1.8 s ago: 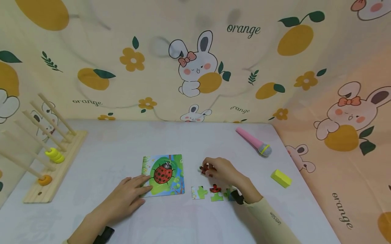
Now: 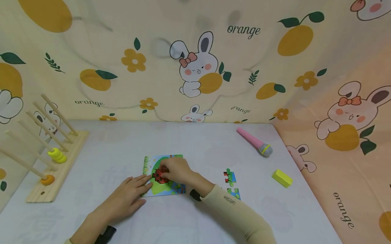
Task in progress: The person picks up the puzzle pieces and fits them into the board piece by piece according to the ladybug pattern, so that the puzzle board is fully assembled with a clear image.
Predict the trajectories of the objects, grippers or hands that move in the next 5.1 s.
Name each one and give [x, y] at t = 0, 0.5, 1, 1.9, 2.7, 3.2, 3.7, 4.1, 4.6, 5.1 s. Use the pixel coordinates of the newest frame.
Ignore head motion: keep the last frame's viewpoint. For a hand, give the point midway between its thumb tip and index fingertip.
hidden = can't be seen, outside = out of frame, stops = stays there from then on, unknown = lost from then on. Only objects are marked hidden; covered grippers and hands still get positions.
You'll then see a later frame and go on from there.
right hand: [165, 174] [167, 172] [167, 173] [166, 185] [163, 193] [167, 187] [221, 171] [230, 178] [230, 177] [226, 173]

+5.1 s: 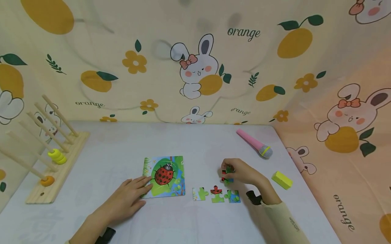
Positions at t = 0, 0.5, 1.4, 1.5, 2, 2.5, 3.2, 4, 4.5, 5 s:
blue, green and red puzzle piece: [228, 174] [197, 167] [177, 171] [177, 171] [176, 173] [176, 173] [176, 174] hidden hidden hidden
right hand: [226, 175] [198, 166] [176, 174] [176, 174] [174, 175] [175, 174] [175, 171] [178, 192] [176, 188] [174, 192]

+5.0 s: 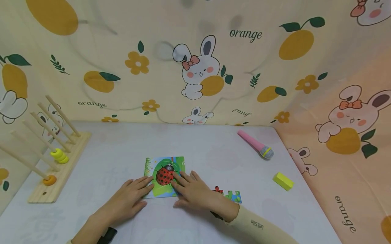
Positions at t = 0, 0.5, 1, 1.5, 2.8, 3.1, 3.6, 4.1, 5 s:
light green grass corner puzzle piece: [199, 195] [199, 195] [199, 195] [200, 194] [200, 194] [200, 193] [186, 187] [156, 185] [151, 189]
right hand: [176, 192] [176, 192] [202, 188] [204, 194] [202, 193] [202, 194] [189, 188] [160, 185] [154, 188]

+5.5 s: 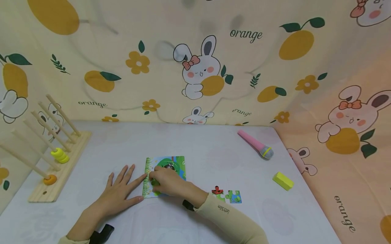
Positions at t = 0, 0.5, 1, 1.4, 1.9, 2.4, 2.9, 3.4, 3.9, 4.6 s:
right hand: [155, 187] [154, 188] [154, 188] [154, 188] [154, 188] [154, 206] [155, 206] [193, 189] [221, 192] [219, 193]

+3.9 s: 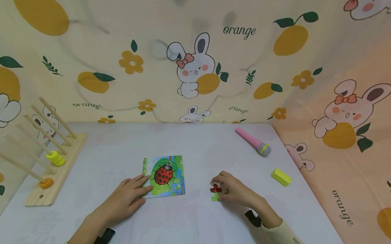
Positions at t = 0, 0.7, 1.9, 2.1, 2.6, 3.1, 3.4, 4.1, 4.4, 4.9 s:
red and light green puzzle piece: [216, 193] [216, 193] [217, 193] [218, 193] [197, 184] [170, 182] [163, 183] stops
right hand: [218, 190] [217, 191] [218, 194] [218, 194] [198, 186] [170, 185] [164, 185] [163, 183] stops

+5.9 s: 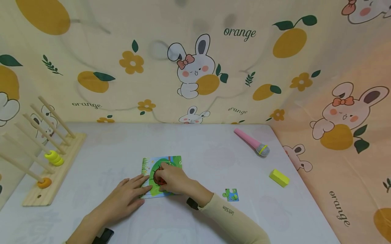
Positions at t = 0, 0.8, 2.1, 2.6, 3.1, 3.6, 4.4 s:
right hand: [162, 188] [161, 186] [169, 204] [168, 204] [168, 203] [173, 199] [233, 197]

